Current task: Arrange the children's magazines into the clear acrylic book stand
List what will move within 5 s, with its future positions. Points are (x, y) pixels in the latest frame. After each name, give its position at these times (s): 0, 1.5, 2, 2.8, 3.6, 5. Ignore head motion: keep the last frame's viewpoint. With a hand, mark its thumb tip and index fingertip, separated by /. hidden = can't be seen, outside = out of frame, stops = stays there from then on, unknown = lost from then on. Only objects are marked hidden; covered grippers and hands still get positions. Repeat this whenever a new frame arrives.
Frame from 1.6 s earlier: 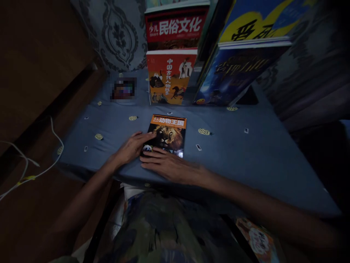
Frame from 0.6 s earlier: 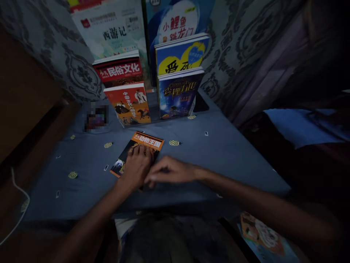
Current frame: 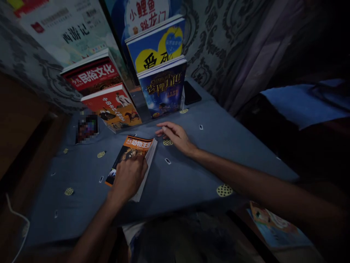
orange-titled lion cover magazine: (131, 164) (129, 161) (128, 162) (130, 164) (130, 164) (113, 111)
left hand: (143, 159)/(142, 164) (143, 184)/(146, 175) (142, 186)/(145, 176) (136, 152)/(137, 141) (110, 158)/(113, 153) (87, 112)/(92, 105)
right hand: (161, 127)/(155, 127) (143, 150)/(135, 145) (146, 182)/(138, 156) (148, 184)/(139, 155) (145, 184)/(135, 152) (130, 108)/(125, 106)

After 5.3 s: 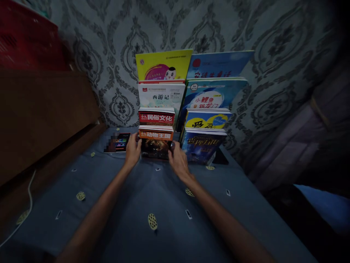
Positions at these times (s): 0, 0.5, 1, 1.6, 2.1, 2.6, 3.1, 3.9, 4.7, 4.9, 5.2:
red-titled landmarks magazine with black back cover: (118, 143) (118, 143) (118, 143) (118, 143) (118, 143) (118, 143) (118, 142) (116, 162) (132, 210) (131, 212) (135, 216)
left hand: (140, 140)/(141, 135) (140, 141)/(144, 138) (140, 141)/(143, 138) (140, 140)/(142, 138) (140, 140)/(142, 138) (139, 140)/(141, 136) (127, 148)/(121, 144) (124, 173)/(125, 173) (116, 185)/(115, 182) (115, 187)/(116, 183) (117, 197)/(122, 192)
right hand: (170, 150)/(170, 141) (173, 150)/(167, 144) (173, 151)/(166, 147) (172, 149)/(166, 147) (171, 150)/(166, 145) (171, 150)/(166, 144) (172, 160)/(171, 148) (165, 186)/(161, 175) (136, 257)/(136, 213) (135, 261)/(138, 216) outside/(142, 223)

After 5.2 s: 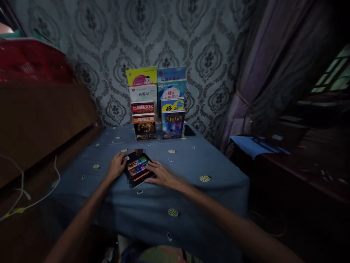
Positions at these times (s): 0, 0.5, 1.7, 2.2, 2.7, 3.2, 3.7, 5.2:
red-titled landmarks magazine with black back cover: (139, 168) (164, 161) (151, 154) (152, 154) (152, 155) (152, 152) stops
left hand: (126, 159)/(128, 157) (154, 157)/(159, 154) (140, 149)/(143, 143) (142, 149)/(144, 143) (142, 149)/(144, 144) (138, 157)/(144, 150) (141, 156)/(147, 150) (157, 166)/(158, 160)
right hand: (145, 182)/(144, 167) (168, 175)/(169, 164) (143, 153)/(140, 146) (153, 148)/(153, 143) (154, 148)/(153, 144) (154, 148)/(153, 144) (154, 149)/(153, 144) (165, 164)/(159, 160)

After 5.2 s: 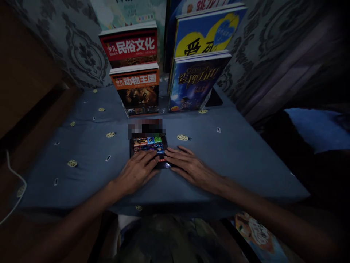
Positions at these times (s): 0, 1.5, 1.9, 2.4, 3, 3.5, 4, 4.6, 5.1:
red-titled landmarks magazine with black back cover: (148, 145) (151, 144) (151, 144) (150, 145) (151, 145) (149, 148) (148, 148) (149, 149) (154, 138)
left hand: (158, 171)/(160, 159) (158, 169)/(161, 161) (158, 169)/(161, 160) (133, 131)/(138, 127) (132, 162)/(135, 149) (132, 164)/(134, 150) (132, 162)/(133, 151) (134, 141)/(134, 135) (128, 144)/(138, 141)
right hand: (171, 167)/(161, 159) (143, 143)/(139, 140) (139, 134)/(135, 126) (158, 132)/(154, 123) (158, 132)/(155, 123) (165, 176)/(154, 164) (165, 180)/(155, 167) (167, 159)/(160, 153) (180, 137)/(171, 138)

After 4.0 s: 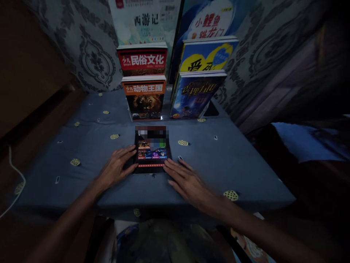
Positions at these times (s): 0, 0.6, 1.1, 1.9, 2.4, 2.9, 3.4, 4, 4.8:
red-titled landmarks magazine with black back cover: (152, 150) (153, 151) (160, 140) (153, 148) stops
left hand: (136, 163)/(137, 152) (140, 143)/(138, 137) (136, 144)/(145, 142) (140, 156)/(145, 149) (137, 147)/(138, 136) (148, 140)/(150, 132) (167, 152)/(174, 147) (148, 144)/(152, 136) (145, 181)/(156, 172)
right hand: (167, 181)/(159, 168) (170, 161)/(163, 155) (184, 141)/(175, 141) (137, 137)/(134, 132) (163, 129)/(155, 126) (164, 127)/(157, 123) (163, 127)/(157, 123) (161, 133)/(157, 124) (160, 134)/(155, 126)

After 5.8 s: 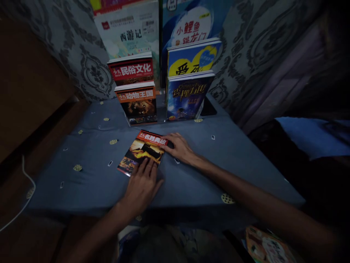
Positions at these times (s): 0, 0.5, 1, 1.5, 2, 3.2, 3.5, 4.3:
red-titled landmarks magazine with black back cover: (143, 153) (137, 158) (139, 156) (137, 157) (137, 153) stops
left hand: (162, 178)/(158, 165) (152, 165)/(152, 158) (147, 162)/(150, 157) (149, 164)/(153, 157) (134, 162)/(136, 153) (135, 155)/(138, 146) (130, 145)/(130, 137) (124, 140)/(126, 139)
right hand: (161, 145)/(158, 140) (168, 144)/(161, 142) (171, 142)/(162, 140) (163, 156)/(158, 159) (154, 142)/(148, 138) (140, 160)/(138, 146) (137, 143)/(137, 132) (150, 150)/(147, 138)

